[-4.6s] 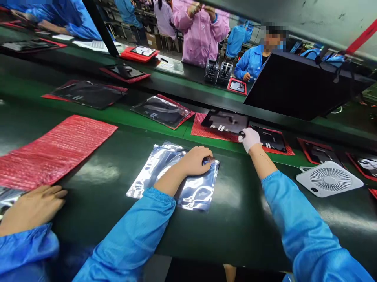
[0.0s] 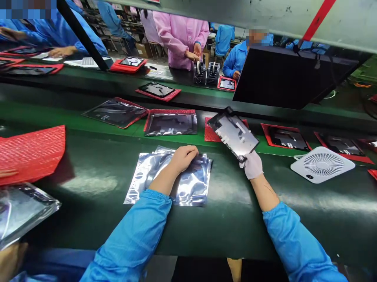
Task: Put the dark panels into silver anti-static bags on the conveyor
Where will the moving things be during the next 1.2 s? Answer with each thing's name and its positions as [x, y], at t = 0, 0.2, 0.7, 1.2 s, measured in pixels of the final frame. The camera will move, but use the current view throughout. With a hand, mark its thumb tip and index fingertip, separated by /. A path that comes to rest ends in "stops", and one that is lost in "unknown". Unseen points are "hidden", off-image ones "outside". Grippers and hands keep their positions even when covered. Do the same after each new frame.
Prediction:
dark display panel: [233, 134] [234, 138] [225, 153] [222, 155]
left hand: [196, 153]/[197, 157] [198, 156]/[196, 157] [193, 146]/[192, 151] [188, 141]/[189, 144]
right hand: [242, 150]/[241, 149] [250, 148]/[247, 145] [242, 150]/[238, 149] [238, 152]/[235, 150]

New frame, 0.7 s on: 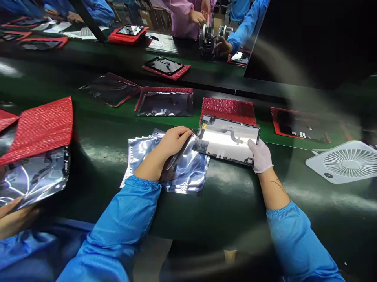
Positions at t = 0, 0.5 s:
left hand: [192, 131]/[191, 137] [186, 125]/[188, 128]

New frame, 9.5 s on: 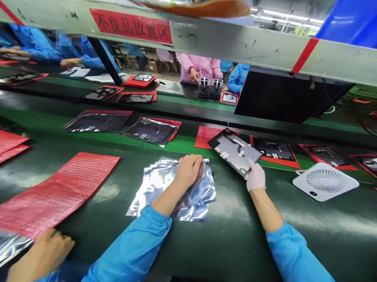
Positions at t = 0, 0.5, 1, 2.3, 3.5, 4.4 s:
dark display panel: [234, 152] [230, 173] hidden hidden [190, 138] [190, 138]
silver anti-static bag: [183, 186] [183, 189] [185, 188] hidden [190, 138] [190, 138]
left hand: [200, 158]/[204, 160] [194, 155]/[197, 154] [200, 158]/[204, 155] [218, 180]/[222, 176] [210, 168]/[212, 168] [209, 167]/[213, 168]
right hand: [240, 152]/[242, 159] [245, 169]/[245, 175] unknown

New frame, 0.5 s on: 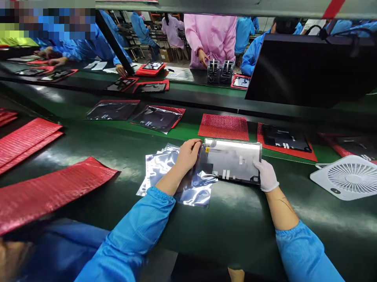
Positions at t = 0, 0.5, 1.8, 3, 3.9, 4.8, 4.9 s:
dark display panel: [230, 162] hidden hidden [189, 124] stops
silver anti-static bag: [186, 176] [186, 175] hidden [189, 124] stops
left hand: [197, 143]/[201, 142] [203, 147]/[208, 144] [221, 170]/[225, 166] [214, 156]/[215, 157] [212, 155]/[217, 157] stops

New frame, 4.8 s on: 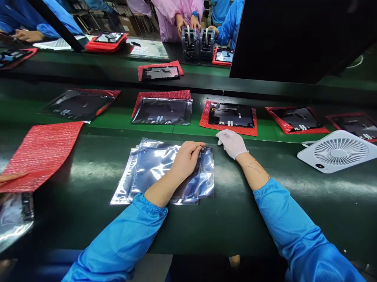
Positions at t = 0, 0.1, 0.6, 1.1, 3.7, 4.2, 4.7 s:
dark display panel: [231, 115] [231, 115] [231, 115] [231, 115] hidden hidden [227, 168]
left hand: [199, 146]/[205, 146] [199, 147]/[205, 146] [201, 148]/[206, 149] [203, 150]/[206, 152] [192, 140]/[199, 145] [186, 135]/[191, 136] [185, 135]/[190, 132]

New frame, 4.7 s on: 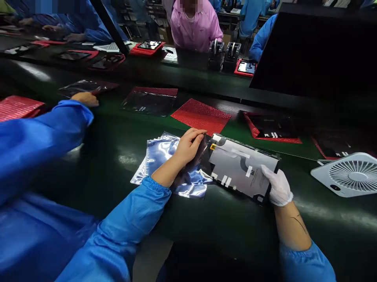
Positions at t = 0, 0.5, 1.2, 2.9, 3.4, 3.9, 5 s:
dark display panel: [240, 168] [215, 180] [235, 165] [153, 107] stops
dark display panel: [273, 127] [273, 127] [273, 127] [273, 127] [220, 123] [242, 130] [223, 155]
silver anti-static bag: [184, 162] [197, 172] [234, 166] [153, 107] stops
silver anti-static bag: hidden hidden [174, 172] [174, 172] [174, 172] [177, 167] [176, 165]
left hand: [202, 135]/[207, 133] [216, 150]/[222, 151] [209, 149]/[215, 145] [220, 155]/[226, 151] [223, 161]/[223, 162] [211, 144]/[214, 148] [205, 140]/[208, 133]
right hand: [258, 166]/[251, 164] [236, 164]/[230, 169] [249, 161]/[246, 163] [266, 129]/[267, 131] [251, 125]/[257, 127] [262, 139]/[263, 138] [252, 148]/[248, 147]

